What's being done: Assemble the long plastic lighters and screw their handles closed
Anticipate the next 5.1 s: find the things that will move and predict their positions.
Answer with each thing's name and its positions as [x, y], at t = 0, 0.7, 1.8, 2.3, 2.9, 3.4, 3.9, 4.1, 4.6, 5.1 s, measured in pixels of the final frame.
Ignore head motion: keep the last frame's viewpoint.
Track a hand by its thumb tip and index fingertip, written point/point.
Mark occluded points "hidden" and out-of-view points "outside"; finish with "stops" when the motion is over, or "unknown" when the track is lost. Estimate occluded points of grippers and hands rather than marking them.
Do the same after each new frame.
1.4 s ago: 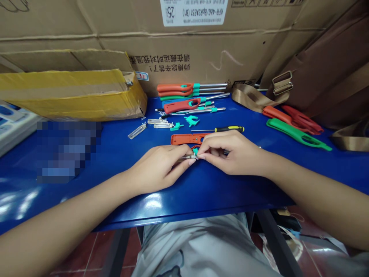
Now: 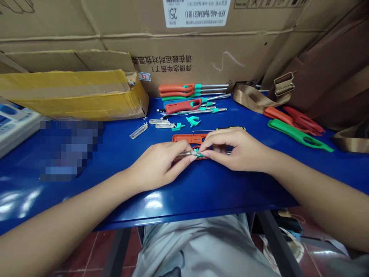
clear plastic fuel tank: [186, 154] [185, 156] [185, 154] [185, 156] [186, 153] [188, 154] [178, 156] stops
left hand: [195, 160]/[190, 160] [193, 162]/[190, 162] [195, 160]/[190, 162] [194, 162]/[190, 162] [195, 159]/[189, 160] [191, 155]/[190, 161] [181, 159]/[186, 157] stops
right hand: [204, 154]/[201, 156] [202, 156]/[199, 160] [200, 157]/[199, 159] [200, 155]/[198, 161] [201, 154]/[201, 159] [200, 156]/[198, 158] [205, 147]/[200, 147] [205, 147]/[201, 148] [203, 156]/[201, 153] [205, 157]/[201, 156]

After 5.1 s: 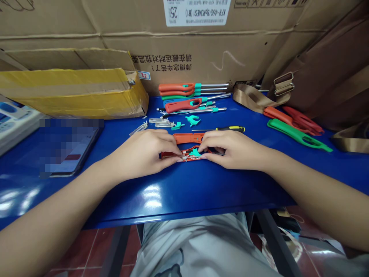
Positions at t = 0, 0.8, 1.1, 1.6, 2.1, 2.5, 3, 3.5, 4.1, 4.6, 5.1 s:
clear plastic fuel tank: [177, 155] [177, 156] [178, 156] [179, 155] [182, 159] [182, 160] [183, 161] [183, 161] [184, 161] stops
left hand: [181, 159]/[185, 159] [181, 158]/[185, 156] [182, 160]/[189, 160] [184, 159]/[189, 152] [190, 162]/[195, 160] [190, 163]/[196, 161] [192, 165]/[196, 163] [192, 165]/[195, 164] [193, 165]/[195, 162] [185, 162]/[189, 161] [178, 161]/[183, 161]
right hand: [204, 156]/[200, 155] [206, 156]/[201, 158] [206, 156]/[202, 158] [203, 154]/[208, 159] [202, 159]/[196, 156] [203, 160]/[196, 158] [203, 158]/[199, 159] [201, 160]/[199, 159] [203, 153]/[202, 152] [217, 159]/[216, 159] [220, 157]/[215, 161]

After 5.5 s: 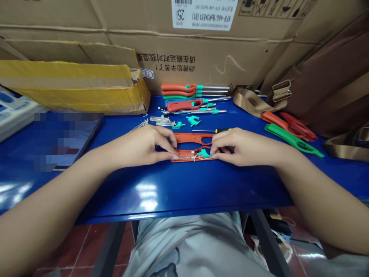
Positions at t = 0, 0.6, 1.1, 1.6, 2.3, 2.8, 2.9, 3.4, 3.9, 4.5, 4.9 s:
orange handle cover half: [194, 138] [194, 138] [194, 138] [194, 136] [196, 138] [198, 148] [198, 149] [197, 150] [197, 152] [196, 152] [197, 148]
left hand: [177, 158]/[181, 160] [177, 159]/[181, 159] [181, 156]/[186, 155] [182, 153]/[185, 151] [183, 146]/[188, 133] [184, 157]/[186, 150] [184, 158]/[186, 151] [181, 159]/[187, 151] [182, 159]/[188, 151] [180, 161]/[184, 152] [187, 156]/[182, 155]
right hand: [216, 156]/[214, 161] [217, 154]/[215, 159] [217, 153]/[215, 158] [218, 142]/[212, 141] [212, 137]/[209, 132] [208, 156]/[201, 144] [208, 156]/[202, 146] [206, 158]/[201, 148] [206, 159]/[201, 149] [206, 159]/[201, 150] [206, 154]/[202, 155]

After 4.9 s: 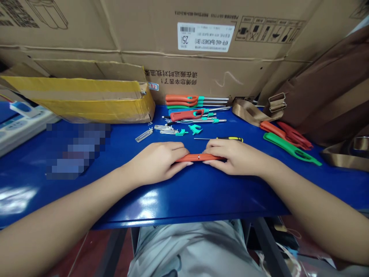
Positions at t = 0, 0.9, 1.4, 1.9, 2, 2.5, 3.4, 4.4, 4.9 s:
orange lighter body with metal barrel: [202, 159] [201, 145] [200, 146] [199, 159] [199, 157] [200, 153] [200, 156] [203, 160] [202, 162]
orange handle cover half: [199, 155] [198, 148] [196, 148] [196, 158] [196, 157] [197, 156] hidden hidden hidden
black and yellow screwdriver: [228, 138] [228, 138] [228, 138] [228, 138] [228, 138] [228, 138] [228, 138] [223, 140] [187, 125]
left hand: [190, 163]/[185, 162] [190, 153]/[184, 156] [192, 149]/[193, 142] [194, 165]/[197, 159] [193, 162]/[196, 158] [190, 161]/[188, 156] [190, 163]/[192, 154] [193, 162]/[193, 157] [190, 166]/[192, 157]
right hand: [208, 162]/[204, 163] [216, 149]/[210, 147] [210, 154]/[201, 144] [208, 162]/[204, 163] [210, 162]/[208, 162] [210, 160]/[216, 162] [213, 158]/[214, 156] [224, 143]/[224, 139] [194, 131]/[193, 129]

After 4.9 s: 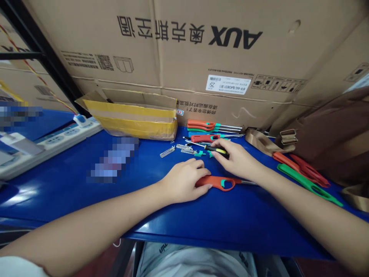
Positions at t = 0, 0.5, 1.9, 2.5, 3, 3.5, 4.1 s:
orange lighter body with metal barrel: [219, 183] [218, 181] [229, 186] stops
black and yellow screwdriver: [213, 149] [194, 144] [244, 149] [244, 154] [246, 159] [246, 165] [247, 166]
tiny metal screw: hidden hidden [210, 160] [211, 166] [212, 172] [213, 176] [214, 177]
left hand: [209, 186]/[210, 178] [208, 185]/[206, 176] [216, 173]/[212, 163] [212, 168]/[209, 169] [212, 175]/[213, 176] [212, 179]/[213, 180] [216, 187]/[215, 175]
right hand: [215, 154]/[213, 152] [197, 147]/[193, 144] [252, 133]/[248, 143] [250, 137]/[246, 149] [253, 141]/[250, 153] [252, 153]/[247, 159] [254, 151]/[247, 162]

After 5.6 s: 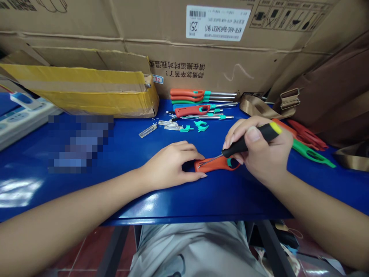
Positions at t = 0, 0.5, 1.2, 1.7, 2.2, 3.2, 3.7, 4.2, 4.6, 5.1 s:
orange lighter body with metal barrel: [219, 164] [219, 164] [221, 163] [219, 163] [220, 162] [219, 163] [218, 163] [213, 164] [205, 166] [220, 163]
black and yellow screwdriver: [235, 148] [230, 144] [217, 138] [215, 139] [222, 139] [220, 142] [217, 140] [223, 147] [220, 151] [225, 137]
right hand: [245, 129]/[233, 143] [228, 124]/[226, 119] [210, 131]/[196, 110] [220, 134]/[211, 106] [219, 134]/[216, 115] [227, 138]/[209, 115] [219, 139]/[212, 113] [216, 152]/[213, 134] [213, 162]/[207, 143] [216, 130]/[214, 117]

